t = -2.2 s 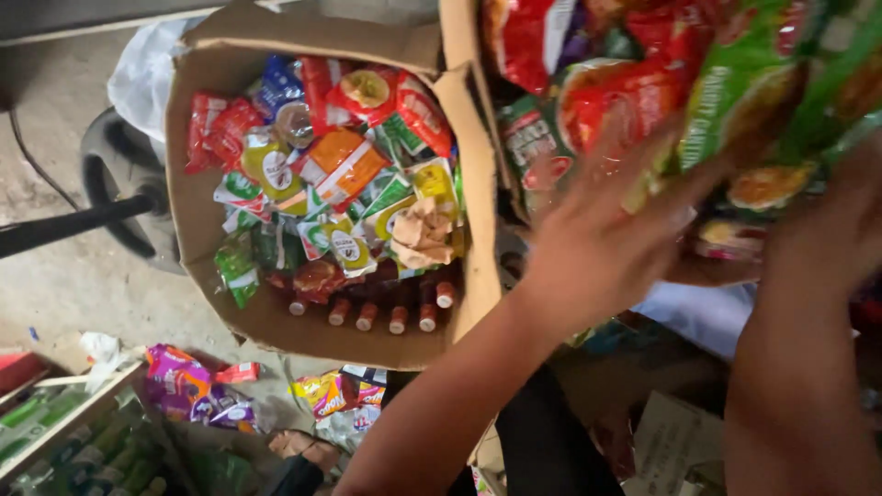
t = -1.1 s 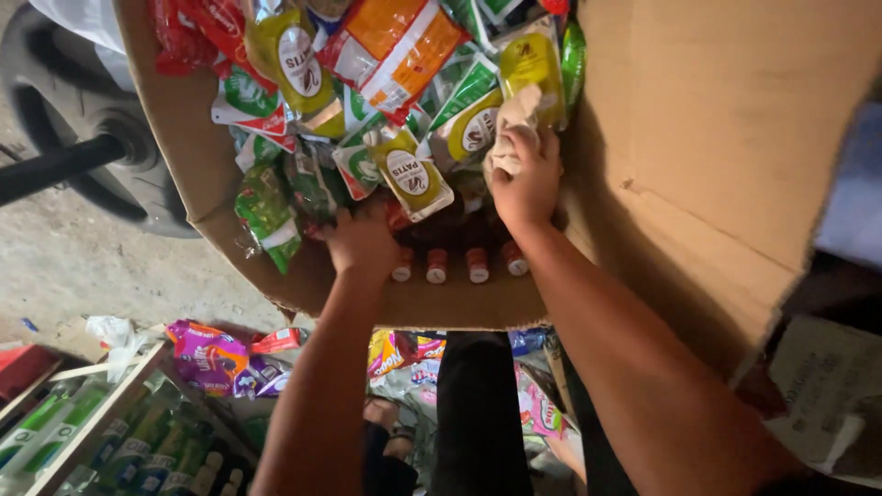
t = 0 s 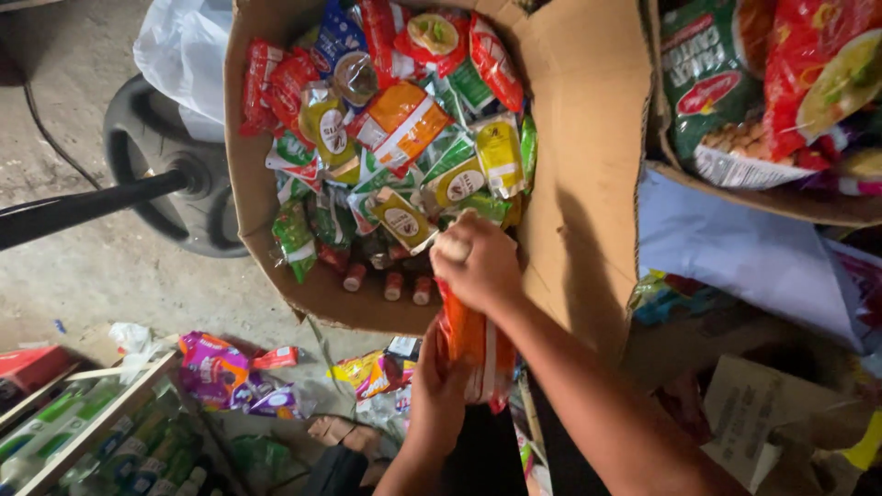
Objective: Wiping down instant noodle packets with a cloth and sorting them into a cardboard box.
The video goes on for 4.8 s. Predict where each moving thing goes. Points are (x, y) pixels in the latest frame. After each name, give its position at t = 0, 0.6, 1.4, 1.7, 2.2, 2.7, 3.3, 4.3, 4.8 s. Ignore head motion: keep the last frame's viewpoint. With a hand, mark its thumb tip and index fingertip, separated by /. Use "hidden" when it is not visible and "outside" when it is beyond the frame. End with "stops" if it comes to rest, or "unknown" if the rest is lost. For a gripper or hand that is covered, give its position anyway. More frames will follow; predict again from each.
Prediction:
beige wiping cloth: (455, 245) (413, 292) (474, 220) (462, 233) (444, 253) (444, 253) (444, 253) (404, 297) (427, 283)
red pancit canton noodle packet: (475, 344) (442, 246) (465, 298) outside outside outside stops
light green pancit canton noodle packet: (294, 240) (294, 240) (294, 240) (294, 240) (294, 240) (294, 240) (300, 229) (351, 267) (404, 273)
left hand: (471, 361)/(450, 316) (360, 267)/(388, 221) (377, 324)/(385, 242) (627, 156)/(588, 100) outside (737, 87)/(759, 21) (324, 240)/(265, 225) (356, 291)/(342, 268) (414, 308)/(410, 284)
right hand: (433, 257)/(447, 233) (412, 327)/(396, 264) (521, 256)/(526, 205) (833, 169)/outside outside outside (442, 209)/(474, 166) (419, 284)/(418, 292) (411, 281)/(417, 272)

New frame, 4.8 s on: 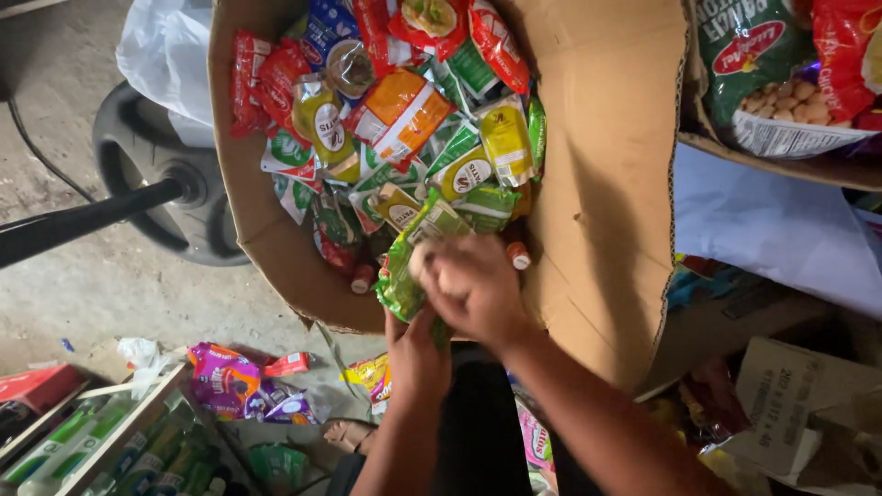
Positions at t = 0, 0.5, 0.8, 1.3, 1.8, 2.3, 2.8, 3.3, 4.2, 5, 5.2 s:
beige wiping cloth: (444, 269) (426, 277) (485, 259) (519, 271) (456, 266) (466, 290) hidden hidden (455, 205) (470, 228) (431, 229)
light green pancit canton noodle packet: (416, 262) (419, 267) (442, 272) (440, 284) (468, 330) (423, 264) (522, 174) outside outside stops
dark green pancit canton noodle packet: (335, 220) (335, 220) (335, 220) (335, 220) (335, 220) (335, 220) (335, 220) (335, 220) (320, 216) (339, 244) (376, 258)
left hand: (430, 297)/(424, 273) (431, 315)/(423, 284) (449, 316)/(423, 270) (418, 303)/(393, 255) (478, 316)/(448, 271) (403, 309)/(406, 282) (480, 191)/(450, 160) outside (347, 231)/(317, 224) (343, 253)/(322, 245) (369, 273)/(337, 242)
right hand: (428, 266)/(434, 256) (405, 280)/(415, 262) (486, 194)/(463, 199) (499, 276)/(466, 221) (429, 282)/(450, 286) (462, 292)/(475, 287) (742, 193)/(749, 102) outside (426, 234)/(453, 187) (471, 226)/(485, 210) (420, 240)/(425, 221)

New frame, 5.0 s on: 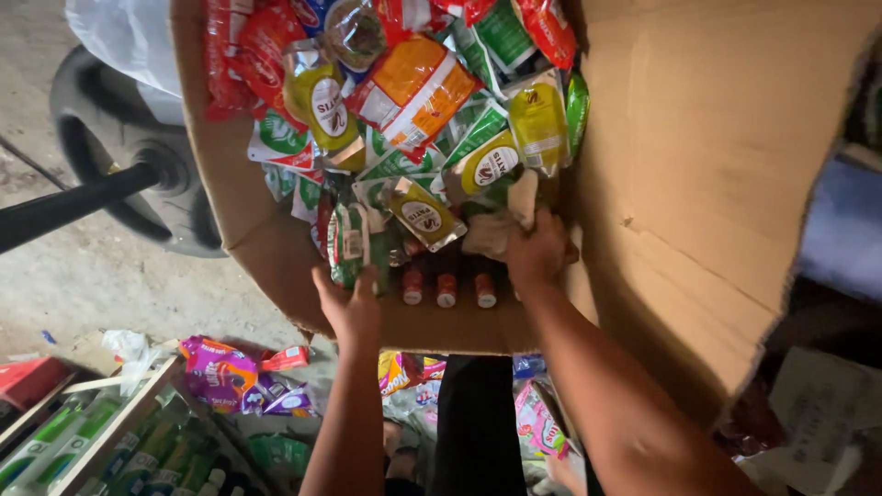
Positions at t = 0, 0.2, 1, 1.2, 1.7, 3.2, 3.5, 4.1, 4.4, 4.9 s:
beige wiping cloth: (504, 225) (478, 238) (459, 347) (475, 324) (542, 285) (659, 188) (659, 188) (659, 188) (659, 188) (516, 201)
dark green pancit canton noodle packet: (356, 245) (399, 262) (445, 269) (445, 340) (477, 302) (555, 238) outside outside outside outside
left hand: (368, 265)/(341, 254) (401, 289)/(359, 251) (473, 338)/(473, 311) (481, 369)/(443, 318) (522, 392)/(497, 334) (589, 313)/(524, 229) outside outside (743, 238)/(772, 211) (357, 232)/(332, 244)
right hand: (511, 226)/(527, 207) (474, 261)/(478, 236) (450, 419)/(448, 411) (457, 359)/(461, 362) (511, 352)/(514, 255) outside outside outside outside (466, 229)/(497, 179)

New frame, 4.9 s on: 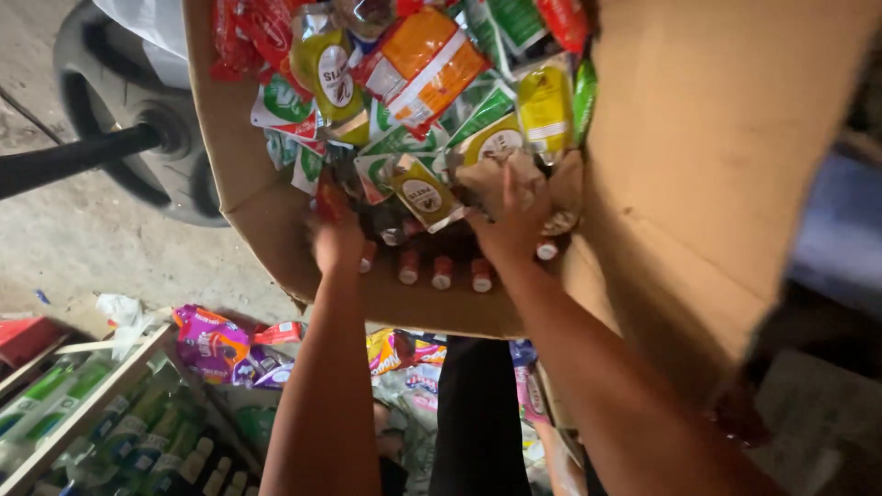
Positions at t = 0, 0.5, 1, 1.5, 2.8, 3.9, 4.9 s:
beige wiping cloth: (517, 189) (533, 190) (393, 248) (385, 293) (460, 291) (538, 252) outside
red pancit canton noodle packet: (328, 204) (335, 203) (343, 243) (363, 260) (406, 306) (462, 327) outside
left hand: (350, 209)/(324, 220) (348, 210)/(328, 221) (354, 295)/(362, 265) (383, 310)/(367, 278) (393, 335)/(398, 246) (537, 365)/(432, 288) unknown
right hand: (464, 212)/(500, 162) (514, 202)/(534, 192) (353, 290)/(345, 265) (351, 338)/(364, 268) (431, 341)/(424, 299) (546, 292)/(588, 209) outside

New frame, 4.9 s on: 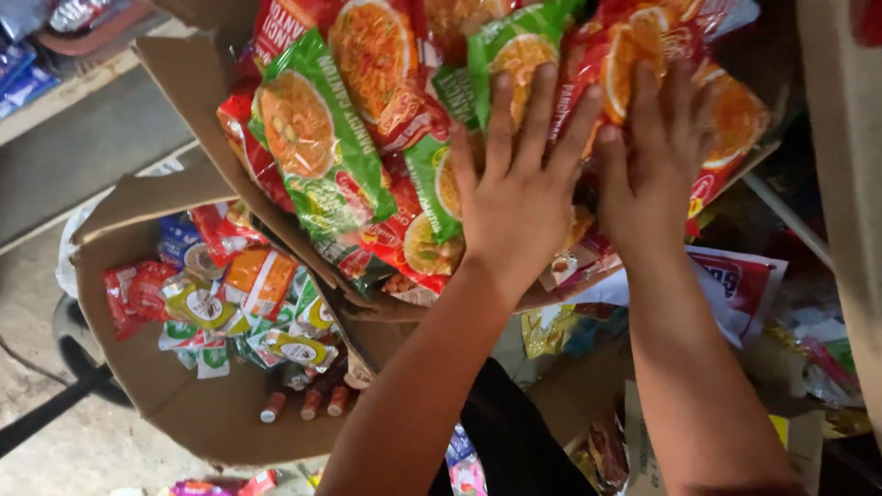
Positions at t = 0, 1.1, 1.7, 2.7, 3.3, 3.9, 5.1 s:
beige wiping cloth: (358, 369) (373, 348) (368, 360) (389, 383) (338, 354) (318, 388) (337, 321)
bright red instant noodle packet: hidden (182, 292) (182, 292) (175, 295) (217, 376) hidden (306, 453)
left hand: (563, 161)/(593, 95) (275, 366)/(257, 356) (226, 352)/(187, 365) (185, 308)/(146, 301) (201, 400)/(186, 393) (222, 468)/(222, 472) outside/(262, 431)
right hand: (609, 127)/(650, 67) (339, 374)/(353, 325) (333, 360)/(343, 350) (346, 416)/(343, 376) (259, 402)/(275, 363) (233, 466)/(225, 432) (233, 424)/(229, 403)

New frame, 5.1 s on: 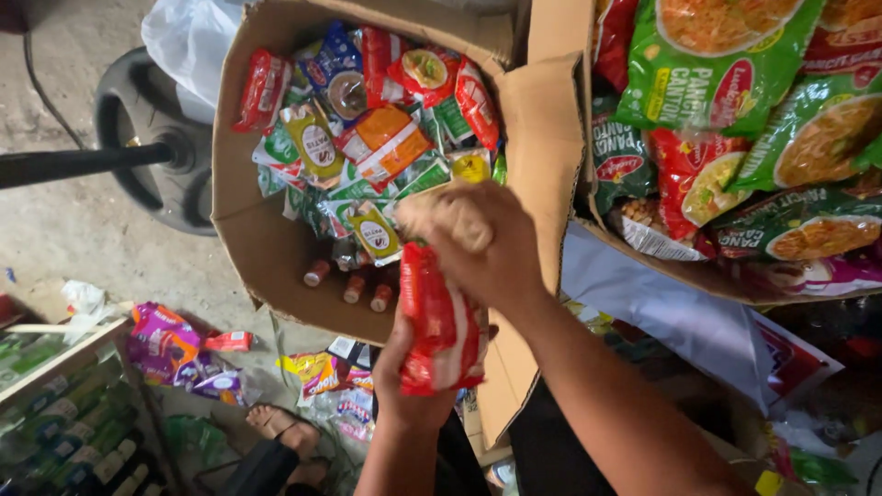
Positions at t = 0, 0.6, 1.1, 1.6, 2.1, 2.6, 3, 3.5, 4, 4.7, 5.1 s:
beige wiping cloth: (448, 220) (443, 228) (443, 273) (436, 254) (429, 236) (429, 236) (429, 236) (439, 230) (407, 229) (370, 235) (385, 276)
bright red instant noodle packet: (441, 320) (416, 307) (428, 322) (487, 239) outside hidden hidden hidden hidden hidden hidden
bright red instant noodle packet: (383, 66) (383, 66) (383, 66) (383, 66) (383, 66) (383, 66) (383, 66) (370, 112) (355, 164) (332, 252) (326, 246)
left hand: (393, 321)/(429, 272) (402, 339)/(399, 268) (404, 286)/(424, 256) (522, 263)/(456, 185) outside (858, 140)/outside (369, 187)/(364, 160) (373, 94)/(369, 91) (334, 186)/(334, 165) (315, 272)/(325, 268) (314, 258)/(309, 225)
right hand: (431, 243)/(442, 218) (434, 236)/(430, 218) (441, 296)/(439, 237) (540, 302)/(564, 221) outside outside (383, 249)/(403, 208) (389, 261)/(401, 216) (402, 210)/(425, 191) (331, 230)/(350, 207) (355, 246)/(372, 215)

